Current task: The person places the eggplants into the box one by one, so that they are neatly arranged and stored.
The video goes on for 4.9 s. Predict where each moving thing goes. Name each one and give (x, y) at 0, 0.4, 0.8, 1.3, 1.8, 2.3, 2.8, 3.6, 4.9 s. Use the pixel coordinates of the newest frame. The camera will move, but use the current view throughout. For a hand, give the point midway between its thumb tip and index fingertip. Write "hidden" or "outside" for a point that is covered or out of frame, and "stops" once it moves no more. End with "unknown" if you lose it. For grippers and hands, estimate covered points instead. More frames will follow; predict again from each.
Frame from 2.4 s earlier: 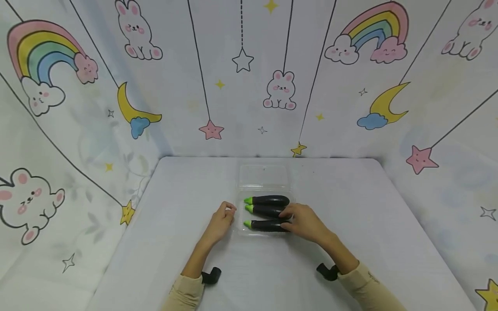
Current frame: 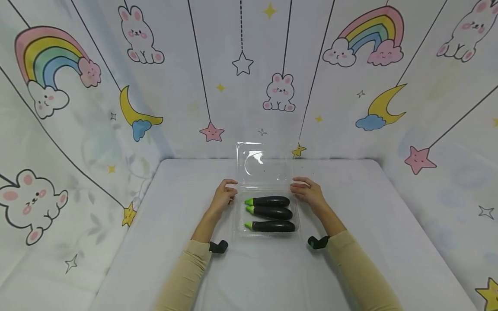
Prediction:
left hand: (238, 187) (238, 187) (238, 188) (238, 189) (236, 195) (235, 198) (233, 190) (234, 211) (238, 224)
right hand: (296, 184) (296, 185) (296, 188) (298, 189) (300, 191) (300, 193) (300, 195) (299, 190) (304, 220)

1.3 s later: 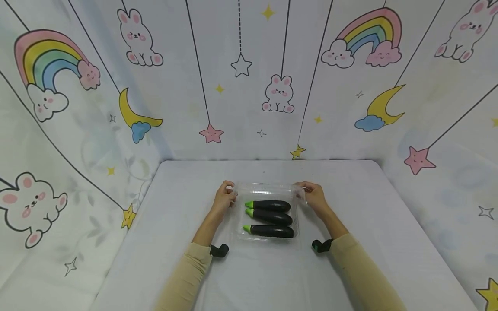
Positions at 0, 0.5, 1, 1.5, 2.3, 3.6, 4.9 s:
left hand: (237, 190) (236, 197) (235, 199) (233, 191) (234, 212) (238, 226) (237, 225)
right hand: (297, 190) (299, 192) (299, 194) (299, 196) (298, 191) (304, 221) (302, 226)

